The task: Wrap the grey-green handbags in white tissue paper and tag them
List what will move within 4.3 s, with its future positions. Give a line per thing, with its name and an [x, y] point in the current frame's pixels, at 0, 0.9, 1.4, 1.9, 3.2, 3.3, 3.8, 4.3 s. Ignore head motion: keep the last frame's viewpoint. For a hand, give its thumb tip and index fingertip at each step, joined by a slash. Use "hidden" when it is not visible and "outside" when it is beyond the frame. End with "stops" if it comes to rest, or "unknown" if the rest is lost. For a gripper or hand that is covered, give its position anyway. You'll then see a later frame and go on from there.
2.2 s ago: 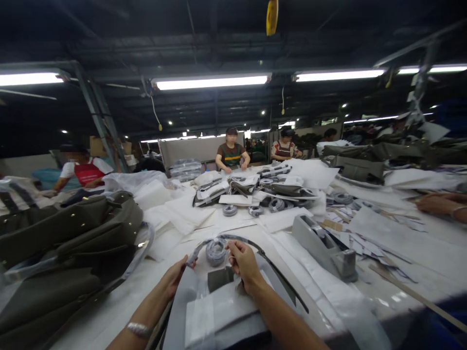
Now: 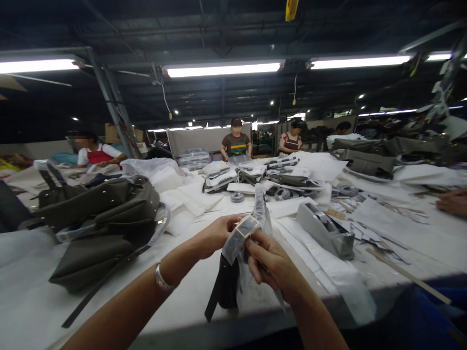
brown hang tag with string: [277, 292] [274, 297] [253, 269] [258, 274] [231, 252] [224, 253] [196, 296] [236, 286]
left hand: [254, 247]/[259, 222] [238, 230]/[240, 217] [221, 233]/[225, 212] [222, 238]/[225, 222] [229, 249]/[230, 229] [219, 246]/[210, 225] [207, 303]/[202, 295] [219, 296]/[207, 269]
right hand: [243, 237]/[233, 236] [246, 240]/[239, 243] [256, 258]/[249, 252] [252, 285]/[245, 255] [241, 249]/[246, 215] [251, 245]/[250, 223] [245, 246]/[234, 232] [247, 244]/[235, 231]

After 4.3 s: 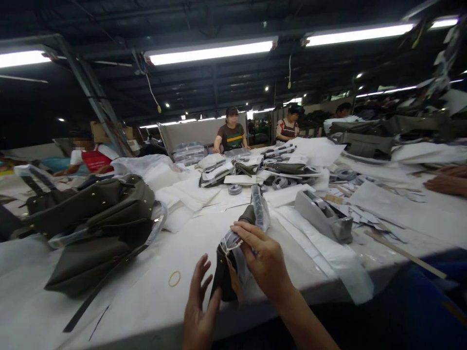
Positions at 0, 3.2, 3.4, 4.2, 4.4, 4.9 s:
tissue-wrapped grey-green handbag: [237, 255] [246, 164] stops
grey-green handbag with gold clasp: [66, 212] hidden [225, 217] [236, 241] [237, 249] [233, 245]
right hand: [243, 238]/[230, 226] [240, 224]/[237, 210] [258, 223]/[263, 208] [264, 267]/[244, 240] [266, 263]/[246, 250] [253, 273]/[243, 244]

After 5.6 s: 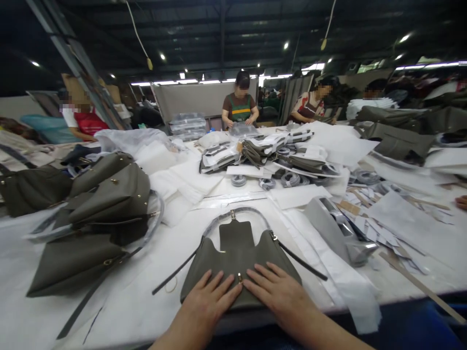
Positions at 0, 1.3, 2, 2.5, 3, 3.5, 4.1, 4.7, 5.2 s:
white tissue paper sheet: [197, 179] [188, 183] [199, 184] [224, 242] [229, 244] [226, 273] [231, 272] [239, 272] [234, 276]
right hand: [261, 290]/[243, 279] [201, 191]/[202, 185] [230, 187]/[228, 188] [268, 262]/[273, 258] [250, 271]/[237, 250] [262, 293]/[234, 278] [263, 297]/[235, 280] [257, 305]/[237, 280] [250, 306]/[239, 276]

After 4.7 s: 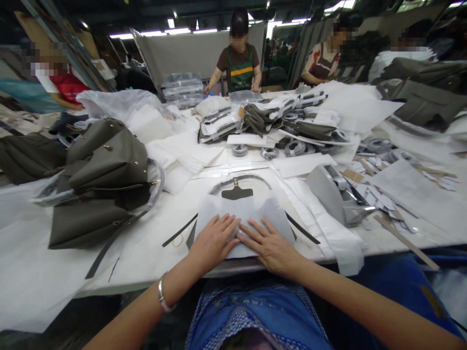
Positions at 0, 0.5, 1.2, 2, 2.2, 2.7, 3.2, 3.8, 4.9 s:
grey-green handbag with gold clasp: [239, 227] [239, 230] [240, 230] [239, 230] [238, 230] [240, 230] [238, 214] stops
white tissue paper sheet: [239, 227] [239, 229] [240, 229] [238, 229] [238, 229] [240, 227] [239, 211] stops
left hand: [241, 243]/[243, 224] [236, 243]/[239, 224] [236, 244]/[240, 227] [237, 246]/[239, 227] [236, 249]/[239, 227] [226, 243]/[235, 228] [226, 217]/[229, 209] [227, 207]/[224, 204] [227, 207]/[224, 206]
right hand: [255, 255]/[237, 236] [249, 256]/[240, 233] [247, 255]/[239, 233] [247, 254]/[238, 230] [248, 255]/[239, 231] [260, 250]/[248, 237] [259, 219]/[251, 212] [249, 209]/[251, 207] [253, 207]/[252, 208]

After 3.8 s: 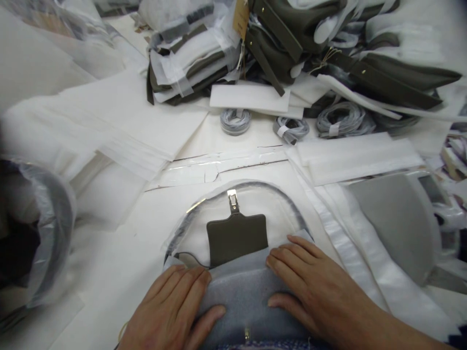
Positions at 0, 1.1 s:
right hand: [268, 298]/[268, 272] [275, 288]/[269, 269]

